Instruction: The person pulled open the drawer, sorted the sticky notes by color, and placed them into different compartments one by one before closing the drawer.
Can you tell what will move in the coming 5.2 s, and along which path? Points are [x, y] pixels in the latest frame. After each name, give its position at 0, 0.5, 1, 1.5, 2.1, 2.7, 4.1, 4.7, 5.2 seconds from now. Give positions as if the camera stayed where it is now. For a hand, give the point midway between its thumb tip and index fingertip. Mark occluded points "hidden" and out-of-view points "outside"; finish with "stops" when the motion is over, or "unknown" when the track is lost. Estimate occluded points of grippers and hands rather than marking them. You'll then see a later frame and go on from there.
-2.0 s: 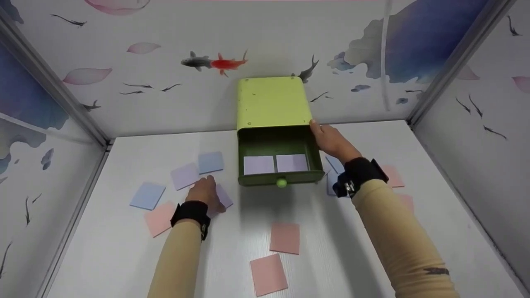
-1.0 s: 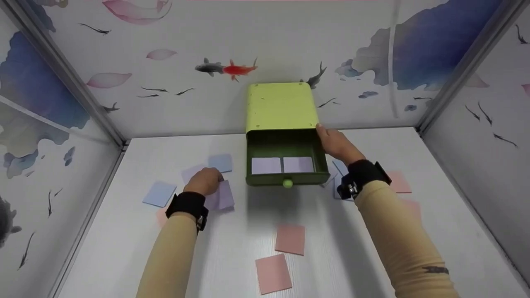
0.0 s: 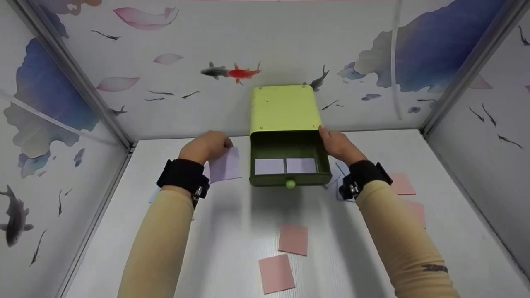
purple sticky note pad: [224, 165] [245, 153] [266, 152] [273, 161] [272, 164] stops
left hand: [234, 151] [251, 142] [274, 138] [280, 147] [276, 155] [274, 156] [218, 165] [211, 183] [210, 187]

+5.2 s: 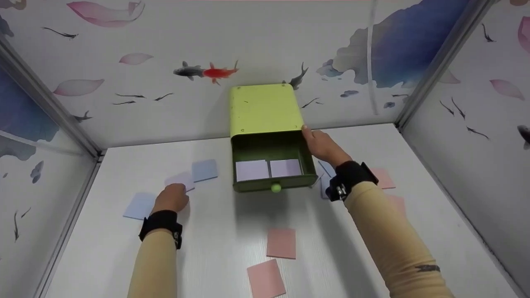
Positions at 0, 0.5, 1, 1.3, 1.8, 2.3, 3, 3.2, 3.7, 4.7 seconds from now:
purple sticky note pad: [180, 182] [182, 185] [191, 191] [192, 192] [198, 197] [198, 198] [198, 206] [197, 208] [189, 208] [197, 178]
left hand: [190, 195] [192, 195] [197, 197] [195, 198] [200, 202] [201, 201] [198, 193] [198, 194] [191, 190] [197, 162]

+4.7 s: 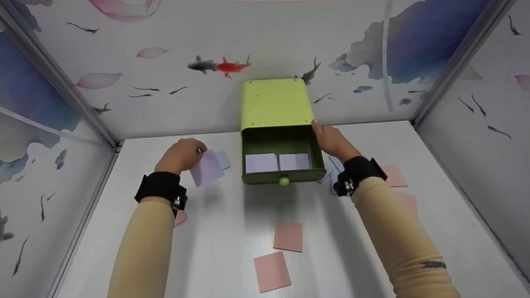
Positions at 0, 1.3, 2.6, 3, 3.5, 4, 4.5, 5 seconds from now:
purple sticky note pad: [206, 168] [262, 150] [295, 160] stops
left hand: [208, 153] [269, 135] [300, 151] [298, 152] [298, 155] [296, 151] [267, 136] [233, 169]

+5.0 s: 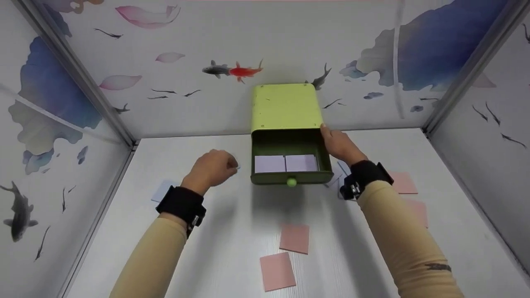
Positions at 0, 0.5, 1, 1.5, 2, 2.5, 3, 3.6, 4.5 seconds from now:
purple sticky note pad: [334, 176] [334, 176] [334, 176] [334, 176] hidden hidden hidden [331, 181] [350, 143]
left hand: [242, 169] [262, 193] [287, 191] [278, 193] [268, 194] [266, 193] [260, 191] [260, 195] [264, 202]
right hand: [326, 131] [325, 133] [325, 132] [337, 160] [335, 171] [328, 170] [328, 168] [338, 165] [351, 128]

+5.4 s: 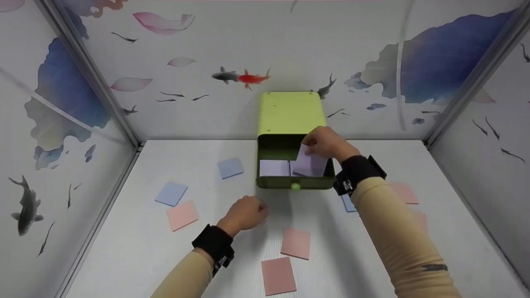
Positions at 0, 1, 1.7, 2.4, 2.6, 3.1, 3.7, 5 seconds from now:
left hand: [272, 210] [276, 211] [290, 208] [297, 198] [297, 198] [297, 196] stops
right hand: [309, 150] [298, 162] [325, 129] [327, 138] [326, 139] [328, 140] [330, 137] [331, 132]

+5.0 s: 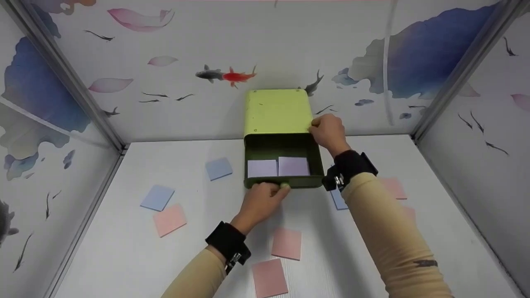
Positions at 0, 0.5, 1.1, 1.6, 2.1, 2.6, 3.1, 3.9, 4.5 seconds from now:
green drawer with round knob: [283, 166] [283, 162] [281, 150] [280, 148] [280, 149] [279, 145] [278, 143] stops
left hand: [285, 195] [285, 189] [283, 172] [283, 170] [283, 169] [285, 160] [284, 155] [278, 152] [244, 147]
right hand: [319, 131] [316, 131] [314, 131] [309, 127] [307, 124] [308, 123] [309, 122] [308, 122] [322, 143]

